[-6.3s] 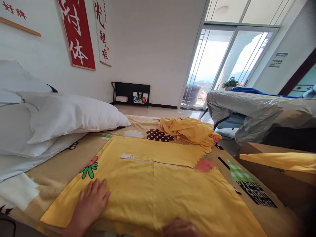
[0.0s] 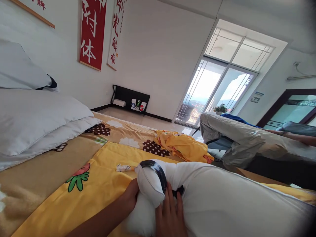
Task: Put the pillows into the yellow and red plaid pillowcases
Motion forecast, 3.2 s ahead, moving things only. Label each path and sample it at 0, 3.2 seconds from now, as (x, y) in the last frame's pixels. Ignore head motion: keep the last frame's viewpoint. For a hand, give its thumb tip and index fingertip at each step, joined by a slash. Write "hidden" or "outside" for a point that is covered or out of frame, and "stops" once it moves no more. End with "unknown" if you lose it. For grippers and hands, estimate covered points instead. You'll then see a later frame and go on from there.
yellow printed pillowcase: (101, 184) (115, 197)
left hand: (150, 176)/(157, 182) (145, 173)/(136, 186)

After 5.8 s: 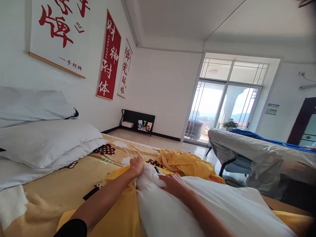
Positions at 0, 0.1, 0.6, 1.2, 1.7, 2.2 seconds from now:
yellow printed pillowcase: (123, 204) (123, 204) (129, 175) (127, 169) (116, 179) (117, 181)
white pillow: (197, 207) (204, 206) (202, 212) (195, 192) (188, 199) (186, 194)
left hand: (145, 165)/(142, 163) (151, 159)/(149, 158) (161, 173)/(161, 172) (169, 161)/(166, 166) (146, 185)/(152, 177) (140, 214)/(134, 205)
right hand: (162, 187)/(158, 181) (160, 187)/(154, 184) (165, 184)/(161, 177) (171, 185)/(166, 182) (172, 185)/(170, 175) (167, 194)/(157, 183)

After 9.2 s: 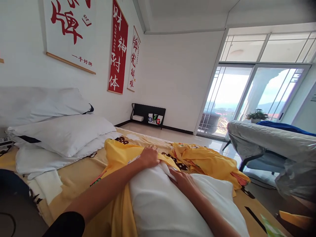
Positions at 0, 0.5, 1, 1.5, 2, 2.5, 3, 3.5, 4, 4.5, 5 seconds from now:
yellow printed pillowcase: (121, 168) (131, 136) (139, 155) (143, 163) (148, 153) (146, 154) (150, 164) (143, 163) (139, 162) (140, 157) (134, 154)
white pillow: (180, 204) (201, 183) (205, 199) (198, 196) (195, 188) (196, 189) (197, 189) (193, 193) (188, 192) (188, 186) (186, 178)
left hand: (160, 159)/(158, 153) (182, 129)/(175, 135) (170, 178)/(165, 178) (124, 155)/(124, 141) (114, 126)/(117, 128) (124, 122)/(125, 127) (129, 156)/(129, 159) (129, 136)/(131, 136) (127, 125)/(123, 130) (123, 125)/(119, 130) (102, 130)/(102, 135)
right hand: (170, 177)/(166, 169) (186, 149)/(179, 147) (178, 171)/(175, 164) (164, 140)/(166, 147) (177, 130)/(176, 136) (181, 137)/(181, 143) (183, 146)/(183, 152) (179, 150)/(182, 158) (172, 159)/(177, 168) (175, 139)/(176, 144) (162, 138)/(166, 143)

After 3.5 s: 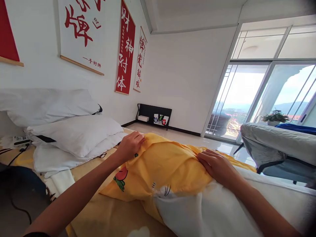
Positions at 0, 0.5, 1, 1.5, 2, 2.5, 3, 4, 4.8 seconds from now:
yellow printed pillowcase: (158, 168) (155, 167) (156, 163) (149, 158) (154, 157) (150, 164) (146, 166) (154, 162) (148, 157)
white pillow: (217, 205) (214, 206) (215, 200) (209, 189) (199, 189) (200, 197) (195, 191) (216, 188) (232, 194)
left hand: (143, 139)/(144, 139) (140, 128)/(136, 133) (136, 128)/(132, 132) (115, 132)/(115, 137) (122, 127)/(122, 132) (130, 146)/(134, 138) (126, 138)/(127, 141) unknown
right hand: (198, 156)/(200, 165) (192, 167)/(198, 176) (195, 145)/(195, 150) (177, 143)/(181, 147) (183, 136)/(182, 139) (171, 142)/(178, 151) (168, 146)/(178, 156) (197, 147)/(195, 151) (212, 185)/(201, 163)

